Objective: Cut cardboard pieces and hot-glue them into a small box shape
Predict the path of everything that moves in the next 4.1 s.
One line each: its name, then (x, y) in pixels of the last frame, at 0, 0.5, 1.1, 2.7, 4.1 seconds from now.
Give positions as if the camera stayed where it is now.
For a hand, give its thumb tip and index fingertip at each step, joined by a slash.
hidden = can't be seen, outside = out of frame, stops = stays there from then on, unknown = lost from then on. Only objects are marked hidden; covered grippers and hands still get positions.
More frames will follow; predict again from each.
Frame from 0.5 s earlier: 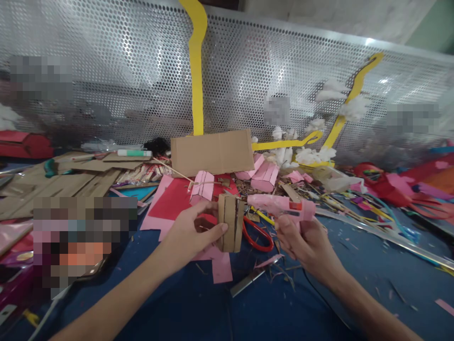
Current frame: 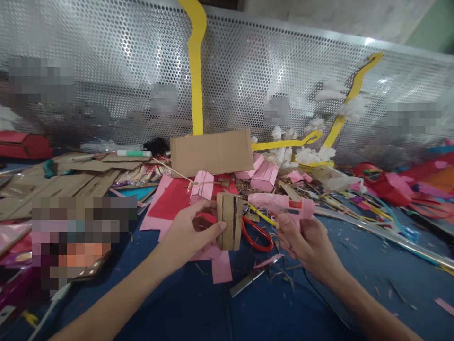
pink hot glue gun: (284, 207) (284, 206) (284, 205) (374, 231) (374, 231)
right hand: (277, 215)/(290, 243) (277, 216)/(290, 243) (278, 213)/(290, 242) (380, 279)/(382, 273) (243, 226)/(247, 237)

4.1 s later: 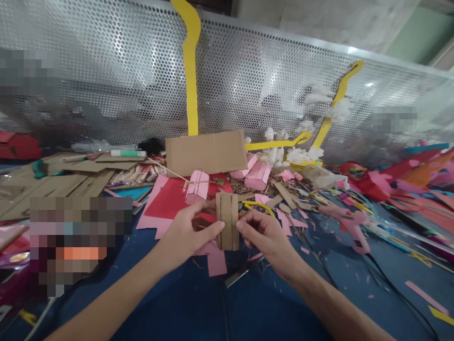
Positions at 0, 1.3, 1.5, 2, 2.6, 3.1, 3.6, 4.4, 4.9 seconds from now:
small cardboard box: (227, 222) (234, 226) (234, 226) (231, 234) (231, 232) (222, 209) stops
left hand: (225, 221)/(224, 209) (229, 233)/(227, 212) (228, 233)/(226, 213) (227, 221)/(223, 209) (224, 215)/(221, 207) (207, 198)/(203, 198) (207, 198)/(201, 199) (209, 201)/(204, 204) (207, 203)/(205, 204)
right hand: (237, 222)/(240, 232) (242, 218)/(250, 230) (243, 217)/(249, 230) (239, 223)/(245, 233) (241, 219)/(240, 224) (252, 218)/(245, 212) (244, 227)/(241, 215) (241, 229)/(243, 211) (241, 228)/(243, 210)

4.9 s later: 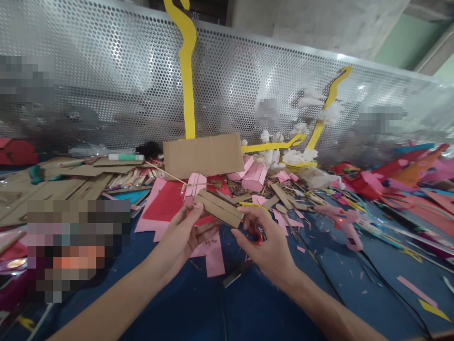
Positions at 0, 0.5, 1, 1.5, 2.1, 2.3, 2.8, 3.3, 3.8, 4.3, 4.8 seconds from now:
small cardboard box: (219, 208) (219, 208) (218, 209) (218, 209) (218, 211) (220, 211) (226, 223) stops
left hand: (205, 205)/(203, 205) (213, 209)/(201, 206) (215, 209)/(201, 204) (216, 208)/(202, 204) (221, 217)/(215, 206) (221, 218)/(218, 205) (225, 231)/(225, 217) (225, 230)/(227, 217) (225, 231)/(227, 219) (220, 219)/(220, 209) (224, 231)/(223, 217)
right hand: (238, 229)/(239, 211) (238, 229)/(239, 211) (238, 230)/(239, 212) (237, 232)/(238, 213) (244, 225)/(238, 218) (242, 222)/(240, 227) (237, 226)/(239, 235) stops

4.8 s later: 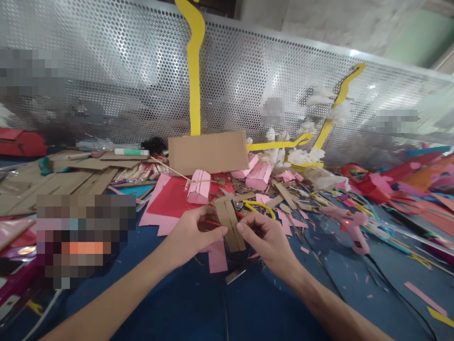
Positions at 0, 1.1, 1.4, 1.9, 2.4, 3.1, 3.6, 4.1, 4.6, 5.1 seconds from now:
left hand: (228, 228)/(227, 214) (224, 214)/(223, 203) (229, 225)/(226, 207) (229, 227)/(227, 209) (229, 230)/(228, 209) (228, 230)/(228, 209) (223, 228)/(232, 207) (223, 230)/(234, 211) (228, 232)/(235, 212) (227, 229)/(233, 205)
right hand: (239, 224)/(242, 234) (238, 226)/(239, 232) (241, 223)/(242, 232) (241, 225)/(242, 234) (244, 230)/(248, 242) (244, 232)/(248, 243) (240, 242)/(250, 201) (242, 238)/(245, 215) stops

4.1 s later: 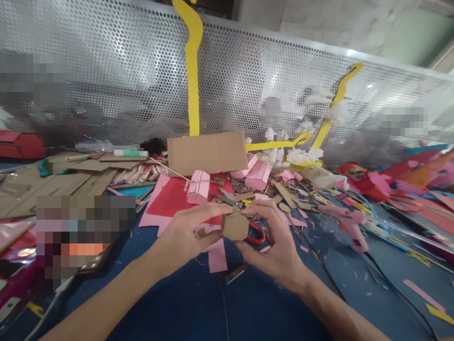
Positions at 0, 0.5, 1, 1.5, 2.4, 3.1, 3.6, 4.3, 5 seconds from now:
small cardboard box: (235, 226) (235, 224) (234, 222) (232, 220) (232, 221) (225, 212) (225, 210) stops
left hand: (222, 229)/(233, 211) (228, 232)/(234, 211) (226, 229)/(232, 204) (218, 225)/(232, 214) (220, 227)/(232, 218) (217, 228)/(233, 219) (217, 231)/(233, 223) (217, 231)/(233, 225) (213, 227)/(231, 221)
right hand: (241, 238)/(244, 214) (241, 238)/(246, 215) (240, 235)/(246, 213) (252, 221)/(248, 219) (250, 222)/(242, 223) (249, 225)/(240, 220) (244, 227)/(242, 228) (245, 230)/(244, 234) (244, 229)/(235, 222)

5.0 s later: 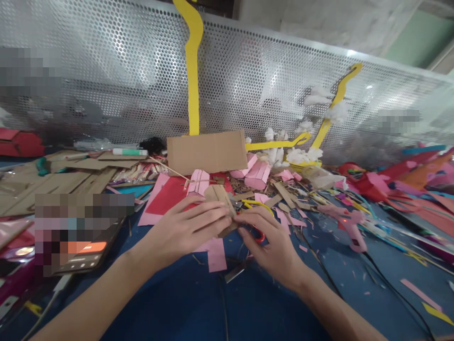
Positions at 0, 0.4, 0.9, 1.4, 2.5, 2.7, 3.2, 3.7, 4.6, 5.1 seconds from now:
left hand: (213, 226)/(231, 220) (216, 229)/(233, 224) (213, 227)/(231, 223) (216, 232)/(230, 229) (216, 230)/(233, 228) (216, 231)/(233, 227) (214, 229)/(230, 225) (213, 228)/(233, 225) (213, 209)/(209, 189) (211, 201)/(211, 194)
right hand: (243, 229)/(235, 221) (242, 229)/(240, 231) (244, 224)/(241, 228) (242, 228)/(239, 234) (247, 226)/(246, 235) (248, 226)/(246, 235) (249, 226)/(247, 235) (249, 226)/(247, 236) (276, 209)/(269, 226) (255, 213)/(253, 224)

